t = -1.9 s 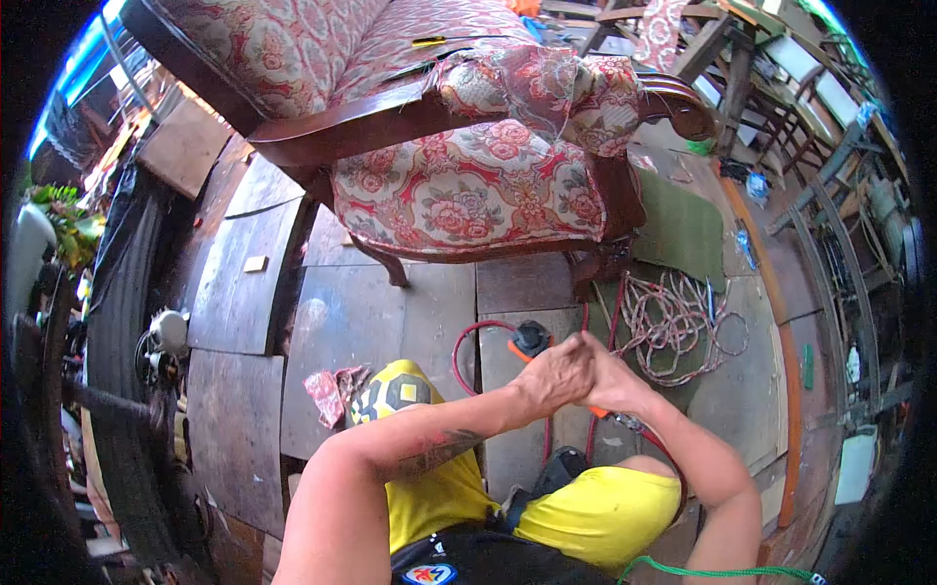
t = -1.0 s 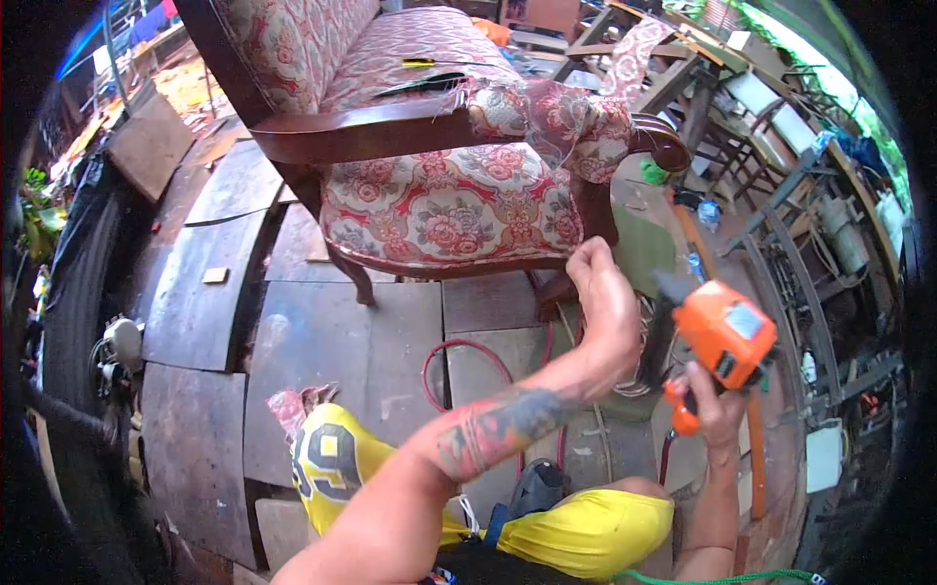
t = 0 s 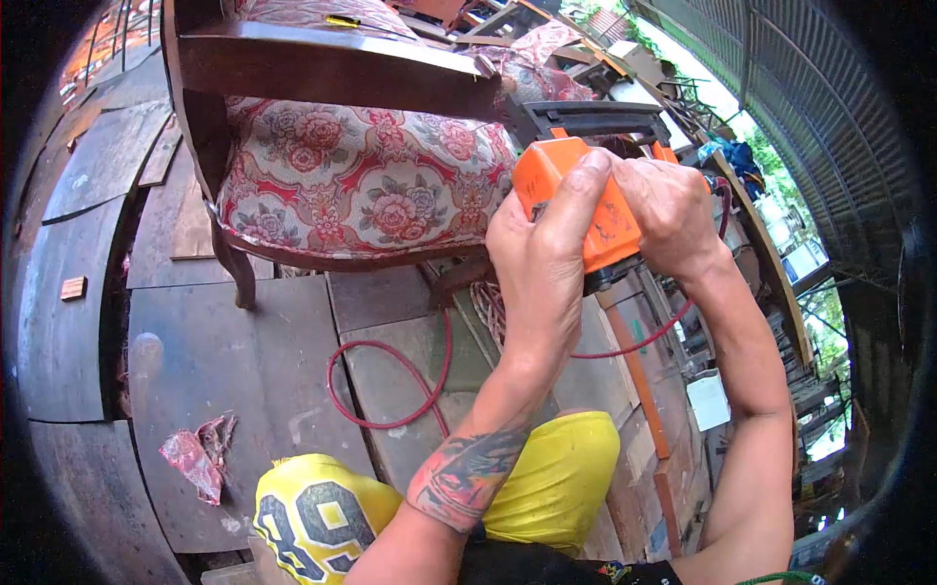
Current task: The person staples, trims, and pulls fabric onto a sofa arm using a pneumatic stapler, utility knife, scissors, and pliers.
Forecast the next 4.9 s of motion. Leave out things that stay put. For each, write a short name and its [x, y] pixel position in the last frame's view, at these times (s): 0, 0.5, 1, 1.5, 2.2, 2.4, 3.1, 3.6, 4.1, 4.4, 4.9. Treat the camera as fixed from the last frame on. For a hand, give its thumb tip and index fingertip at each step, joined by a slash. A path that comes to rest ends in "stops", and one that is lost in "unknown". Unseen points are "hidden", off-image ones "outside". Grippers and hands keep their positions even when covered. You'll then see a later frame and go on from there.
orange pneumatic stapler: [586, 197] [576, 191] [566, 195] [566, 195] [574, 299] [547, 304] [511, 276] [487, 258] [487, 230] [517, 228] [495, 212]
red air hose: [381, 385] [375, 375] [381, 368] [383, 363] [470, 383] [452, 376] [489, 400] [537, 383] [543, 370] [565, 363] [549, 363]
floral armrest fabric piece: [534, 76] [534, 76] [534, 76] [534, 76] [534, 76] [534, 76] [552, 115] [549, 119] [535, 112] stops
left hand: [588, 162]/[596, 165] [564, 148]/[574, 155] [538, 143]/[561, 152] [537, 143]/[558, 161] [508, 233]/[486, 259] [474, 34]/[454, 50] [546, 106]/[559, 65] [550, 117]/[567, 92] [521, 97]/[548, 82] [532, 104]/[561, 95] [525, 96]/[558, 83]
right hand: [603, 195]/[593, 146] [589, 191]/[581, 140] [585, 193]/[577, 147] [591, 188]/[595, 177] [563, 330]/[581, 275] [550, 337]/[549, 299] [463, 328]/[482, 302] [446, 290]/[470, 270] [456, 276]/[474, 250] [492, 261]/[503, 246] [449, 252]/[479, 221]

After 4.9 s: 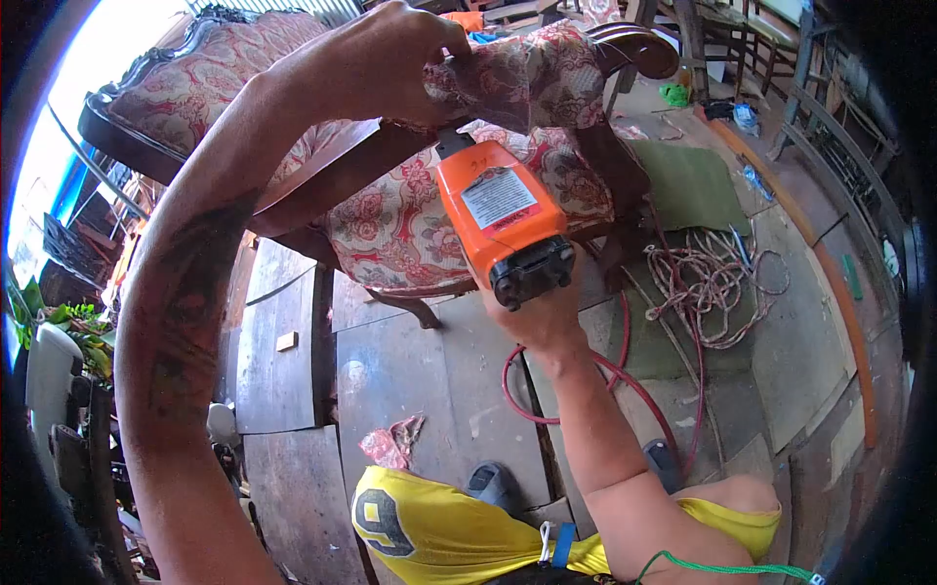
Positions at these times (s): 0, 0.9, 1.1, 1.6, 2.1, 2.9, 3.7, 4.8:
orange pneumatic stapler: [501, 216] [499, 207] [498, 208] [539, 280] [509, 281] [503, 278] [501, 297] [497, 282]
red air hose: [615, 373] [605, 365] [605, 368] [618, 398] [615, 394] [613, 389] [627, 390] [621, 392]
left hand: [439, 100]/[466, 55] [430, 104]/[457, 64] [447, 98]/[469, 59] [438, 89]/[454, 60] [446, 102]/[475, 50] [399, 98]/[402, 78] [468, 53]/[472, 39] [518, 63]/[502, 44]
right hand: [465, 275]/[475, 237] [469, 256]/[477, 251] [474, 258]/[476, 253] [487, 310]/[503, 308] [447, 308]/[464, 304] [441, 311]/[453, 296] [451, 323]/[462, 315] [435, 340]/[433, 297]

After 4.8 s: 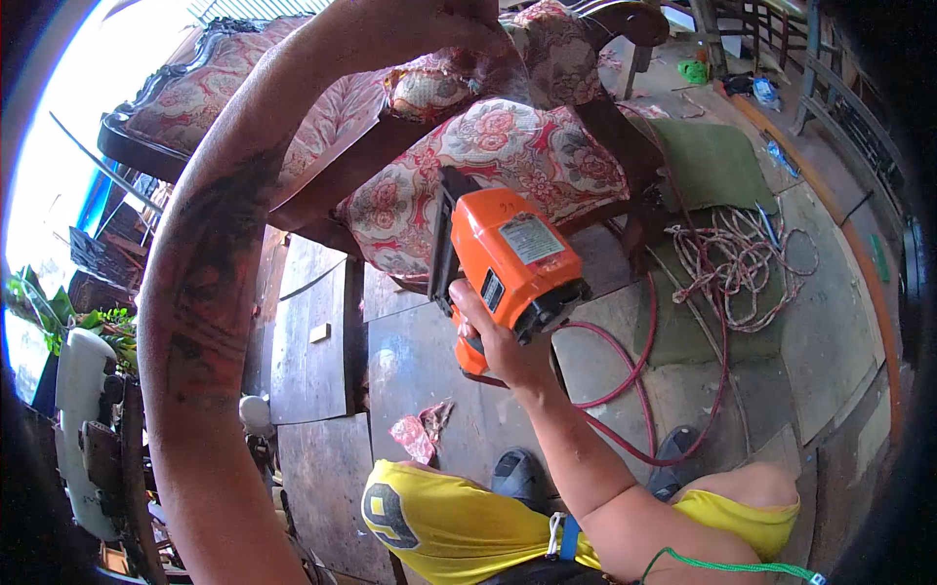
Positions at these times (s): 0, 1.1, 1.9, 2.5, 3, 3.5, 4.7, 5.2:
orange pneumatic stapler: [509, 263] [595, 277] [762, 295] [807, 194] [772, 50] [384, 84] [278, 149] [324, 219]
red air hose: [637, 374] [605, 379] [583, 367] [583, 345] [551, 105] [518, 36] [507, 76] [496, 168]
floral armrest fabric piece: [520, 61] [482, 59] [458, 62] [469, 55] [468, 68] [470, 76] [484, 108] [476, 113]
left hand: [499, 44]/[481, 28] [472, 40]/[474, 27] [453, 41]/outside [403, 56]/[412, 48] [368, 149]/[375, 114] [382, 115]/[381, 115] [380, 135]/[409, 129] [377, 126]/[396, 145]
right hand: [449, 322]/[447, 280] [543, 277]/[555, 239] [763, 258]/[761, 273] [803, 171]/[791, 141] [743, 67]/[751, 105] [219, 172]/[263, 178] [271, 128]/[268, 143] [281, 185]/[304, 200]

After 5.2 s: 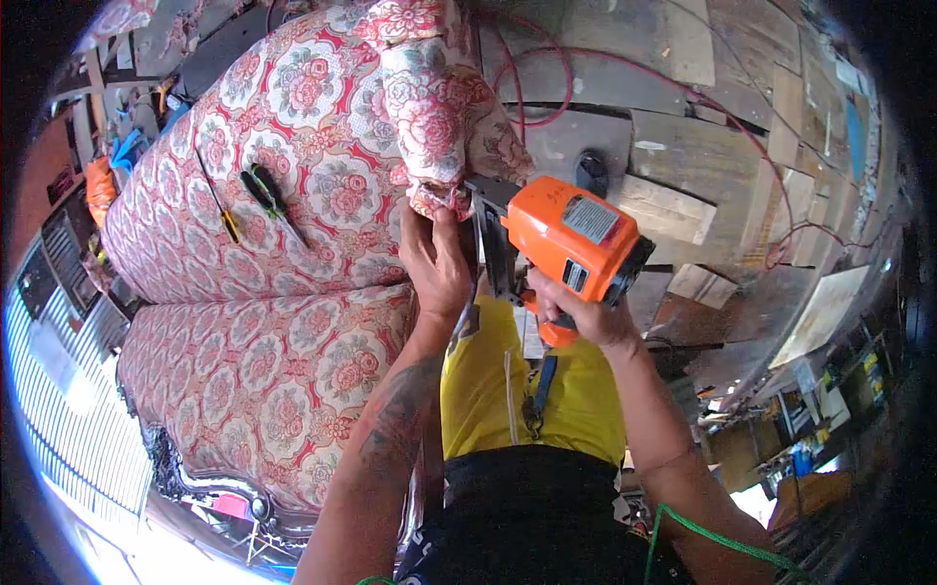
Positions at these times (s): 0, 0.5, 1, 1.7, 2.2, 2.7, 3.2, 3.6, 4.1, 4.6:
orange pneumatic stapler: [567, 243] [589, 201] [548, 199] [556, 199] [556, 205] [573, 198] [667, 224] [689, 248] [777, 244] hidden
red air hose: [545, 117] [598, 124] [596, 123] [604, 128] [596, 129] [604, 133] [595, 132] [582, 127] [584, 124] [526, 101]
floral armrest fabric piece: [432, 117] [411, 117] [398, 110] [401, 111] [399, 110] [407, 117] [397, 118] [416, 115] [427, 114] [428, 105]
left hand: [438, 210]/[440, 196] [446, 222]/[432, 199] [443, 228]/[428, 207] [450, 223]/[436, 200] [440, 227]/[432, 209] [447, 226]/[431, 204] [422, 229]/[404, 207] [447, 230]/[421, 204] [451, 219]/[429, 206] [424, 224]/[425, 212]
right hand: [526, 286]/[528, 267] [592, 236]/[589, 252] [548, 235]/[529, 237] [548, 239]/[540, 239] [541, 247]/[530, 240] [564, 239]/[571, 254] [663, 223]/[642, 210] [690, 238]/[676, 226] [771, 236]/[762, 216] [831, 56]/[797, 14]

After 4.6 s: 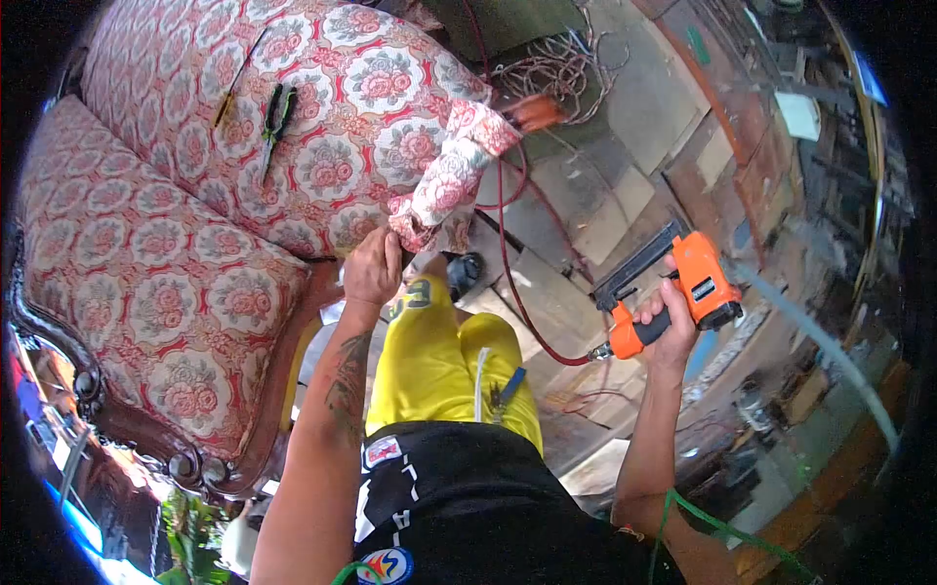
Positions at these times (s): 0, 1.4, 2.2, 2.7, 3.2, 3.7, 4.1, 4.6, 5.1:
orange pneumatic stapler: [685, 287] [670, 92] [560, 207] [511, 199] [531, 210] [551, 215] [563, 219] [573, 227] [583, 236]
red air hose: [505, 219] [638, 165] [546, 122] [517, 132] [557, 137] [580, 143] [571, 143] [554, 153] [536, 160]
floral armrest fabric piece: [451, 175] [453, 183] [459, 159] [466, 156] [459, 144] [466, 145] [461, 162] [453, 148] [452, 148]
left hand: [393, 237]/[393, 230] [373, 223]/[374, 221] [469, 141]/[471, 130] [475, 141]/[466, 128] [479, 133]/[483, 117] [477, 122]/[483, 119] [438, 171]/[461, 156] [447, 137]/[465, 122] [447, 107]/[443, 108]
right hand: [669, 282]/[669, 260] [658, 133]/[660, 123] [485, 235]/[504, 240] [448, 221]/[472, 211] [469, 229]/[491, 212] [492, 231]/[510, 215] [495, 232]/[510, 233] [502, 246]/[514, 256] [508, 260]/[521, 270]

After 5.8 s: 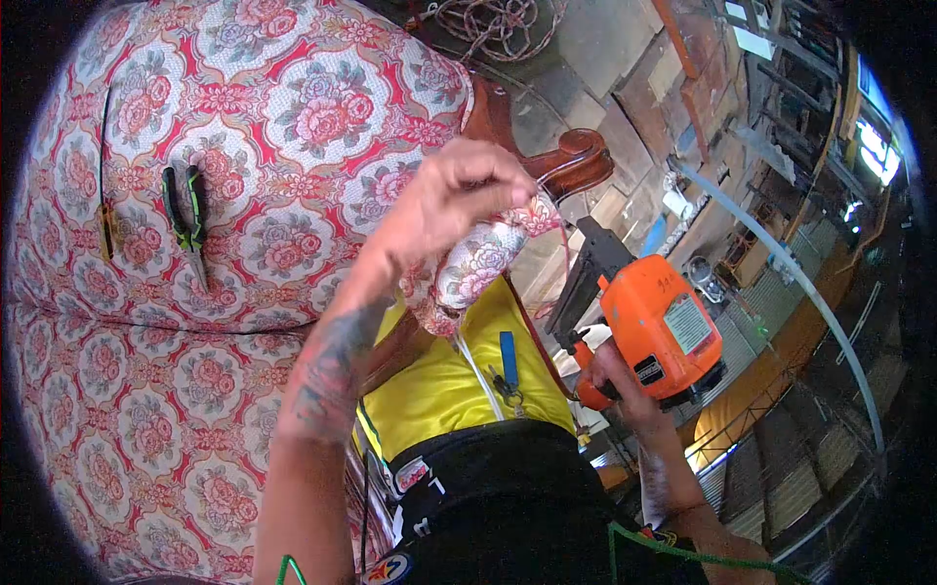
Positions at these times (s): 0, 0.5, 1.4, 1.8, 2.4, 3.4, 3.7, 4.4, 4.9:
orange pneumatic stapler: [653, 328] [654, 326] [798, 102] hidden hidden outside outside outside hidden
red air hose: hidden hidden [676, 133] [682, 37] outside outside stops
floral armrest fabric piece: [483, 252] [484, 241] [495, 248] [491, 255] [482, 240] [519, 252] [503, 257] [472, 257] [467, 251]
yellow-handled screwdriver: [104, 187] [104, 187] [104, 187] [104, 187] [104, 187] [104, 187] [104, 187] [102, 169] [418, 118]
left hand: [526, 200]/[528, 192] [517, 183]/[514, 156] [533, 225]/[491, 200] [543, 234]/[496, 211] [539, 169]/[506, 183] [555, 184]/[527, 193] [553, 234]/[532, 280] [505, 206]/[496, 252] [496, 215]/[498, 239]
right hand: [590, 359]/[588, 354] [588, 362]/[589, 346] [788, 119]/[788, 117] unknown

